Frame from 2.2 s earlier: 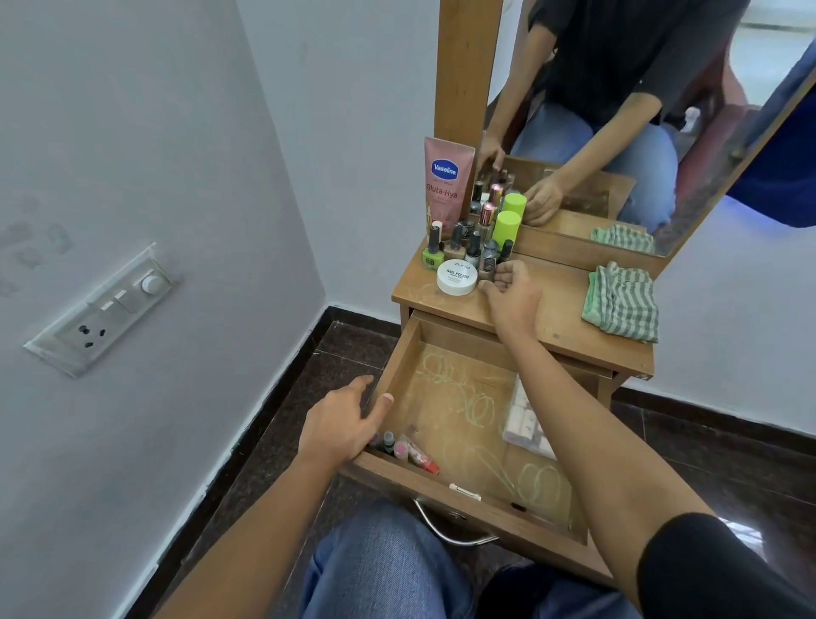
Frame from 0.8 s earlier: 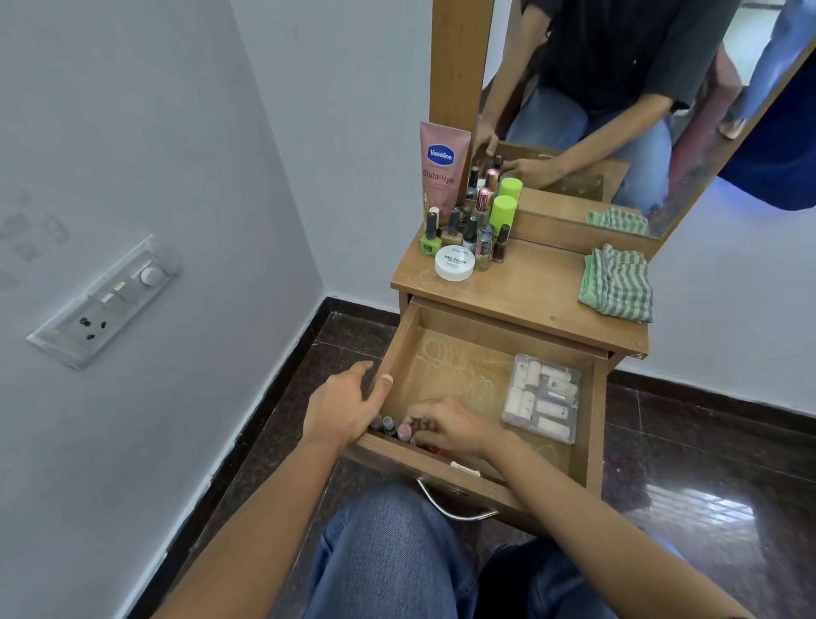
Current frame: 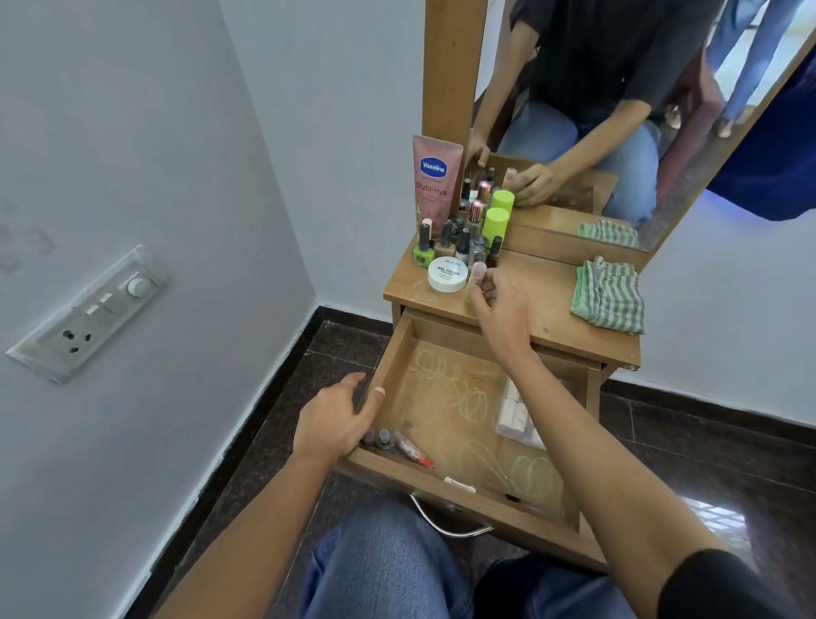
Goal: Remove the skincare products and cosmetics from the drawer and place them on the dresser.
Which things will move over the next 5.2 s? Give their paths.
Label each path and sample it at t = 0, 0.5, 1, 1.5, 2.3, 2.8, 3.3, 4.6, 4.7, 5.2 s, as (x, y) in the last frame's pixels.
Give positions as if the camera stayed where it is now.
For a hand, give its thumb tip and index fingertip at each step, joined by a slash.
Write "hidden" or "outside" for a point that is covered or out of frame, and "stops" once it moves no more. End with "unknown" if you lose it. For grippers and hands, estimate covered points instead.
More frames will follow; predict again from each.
red bottle with clear cap: (414, 451) (414, 451) (414, 451) (410, 449) (483, 288) (476, 277) stops
small grey-blue spray bottle: (384, 439) (384, 439) (384, 439) (384, 439) (384, 439) (384, 439) (384, 439) (411, 280) (404, 270) (413, 250)
right hand: (474, 287)/(476, 289) (474, 286)/(477, 282) (455, 336)/(455, 333) (409, 448)/(414, 446) (477, 293)/(483, 295) (470, 298)/(477, 289) (439, 342)/(435, 332) (408, 293)/(409, 281) (404, 281)/(406, 269) (417, 268)/(422, 256)

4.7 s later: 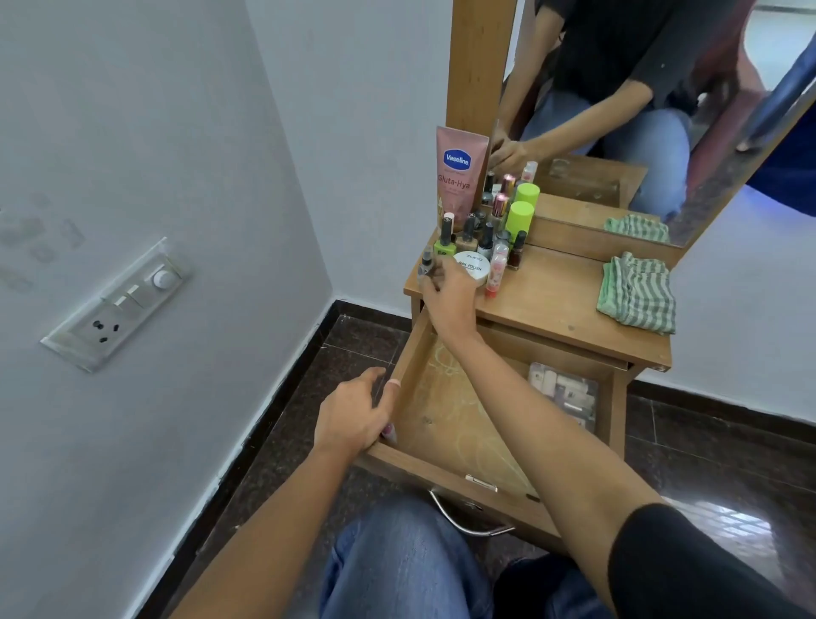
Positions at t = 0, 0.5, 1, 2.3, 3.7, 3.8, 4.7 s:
small grey-blue spray bottle: (426, 265) (435, 245) stops
blue bottle with pink cap: (389, 433) (389, 433) (389, 433) (542, 263) (517, 254) stops
right hand: (425, 276)/(427, 264) (439, 263)/(444, 250) (413, 341)/(409, 339) (531, 277)/(536, 276) (520, 326)/(520, 318) (501, 397)/(500, 389) (537, 489)/(544, 490)

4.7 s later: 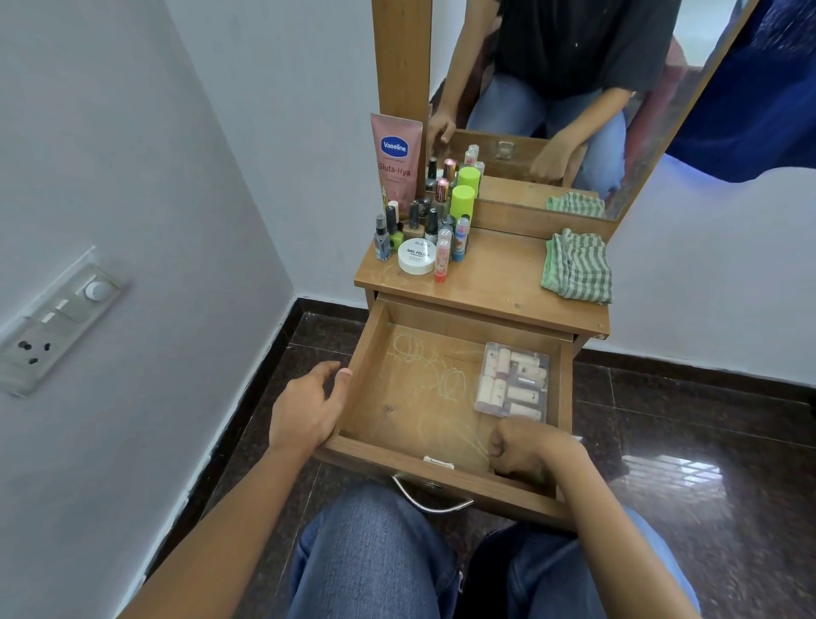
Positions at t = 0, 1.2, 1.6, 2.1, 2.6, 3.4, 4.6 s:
slim vial with black cap: (501, 471) (389, 258) (391, 253) stops
clear plastic cosmetics box: (513, 383) hidden hidden hidden (510, 382) (516, 375) (505, 287)
right hand: (495, 462)/(501, 462) (397, 262)/(387, 253) (399, 254)/(395, 240) (400, 244)/(397, 224) (472, 389)/(480, 385) (512, 379)/(512, 378) (512, 333)/(546, 324)

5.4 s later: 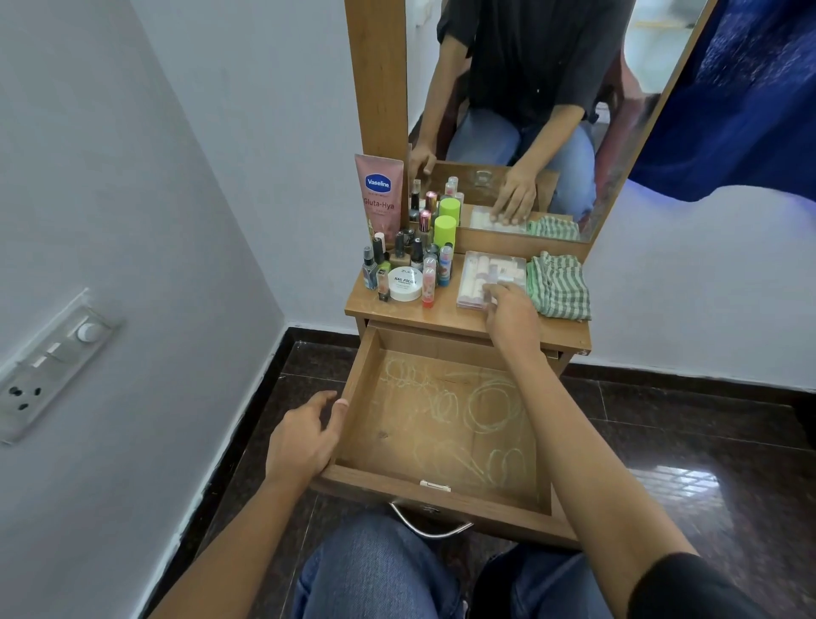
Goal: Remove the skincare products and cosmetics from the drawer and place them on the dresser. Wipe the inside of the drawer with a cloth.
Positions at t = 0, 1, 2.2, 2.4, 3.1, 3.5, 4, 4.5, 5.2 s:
green checked cloth: (558, 286) (559, 289) (508, 391) (505, 402) (506, 389) (508, 392) (499, 397) (495, 386) (487, 387)
right hand: (496, 301)/(489, 286) (539, 314)/(542, 295) (526, 414)/(522, 400) (509, 426)/(505, 415) (479, 403)/(516, 383) (474, 408)/(521, 380) (499, 415)/(506, 377) (489, 409)/(498, 370) (501, 402)/(495, 374)

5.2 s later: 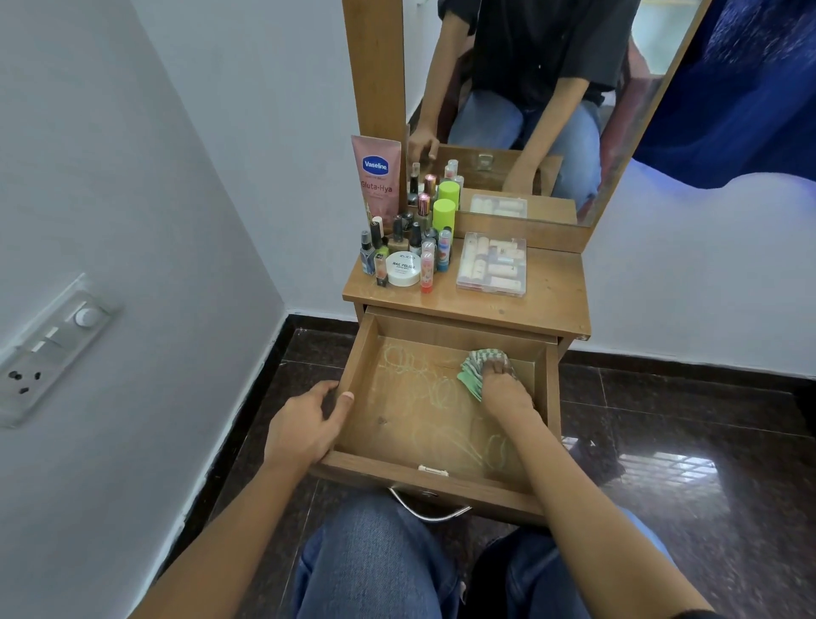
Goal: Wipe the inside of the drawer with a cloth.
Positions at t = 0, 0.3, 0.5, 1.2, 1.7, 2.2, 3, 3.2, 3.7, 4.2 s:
green checked cloth: (486, 373) (470, 374) (471, 384) (454, 381) (454, 371) (458, 396) (431, 398) (453, 386) (417, 365) (422, 369)
left hand: (345, 388)/(335, 378) (346, 386)/(331, 367) (349, 389)/(332, 358) (353, 392)/(344, 360) stops
right hand: (500, 387)/(494, 359) (476, 386)/(465, 350) (486, 397)/(465, 359) (470, 397)/(441, 357) (466, 388)/(442, 347) (475, 419)/(444, 371) (430, 423)/(415, 379) (448, 404)/(438, 367) (416, 388)/(401, 348) (422, 390)/(410, 352)

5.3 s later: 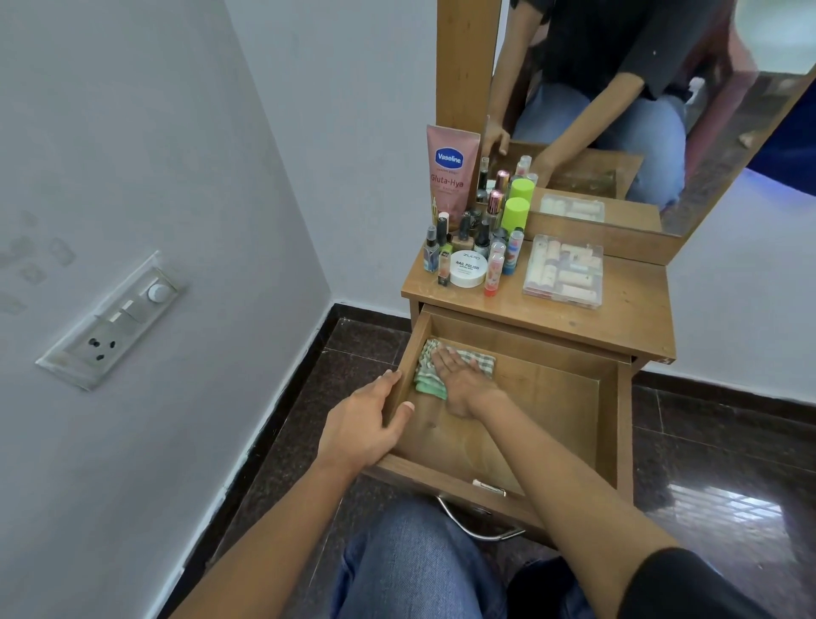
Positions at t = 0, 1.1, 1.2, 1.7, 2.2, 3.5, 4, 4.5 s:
green checked cloth: (451, 369) (444, 394) (445, 387) (454, 362) (441, 407) (455, 355) (523, 377) (511, 377)
right hand: (456, 392)/(435, 343) (437, 414)/(424, 369) (437, 407)/(427, 362) (449, 376)/(438, 339) (437, 432)/(420, 385) (446, 378)/(445, 332) (519, 395)/(514, 354) (500, 395)/(501, 358)

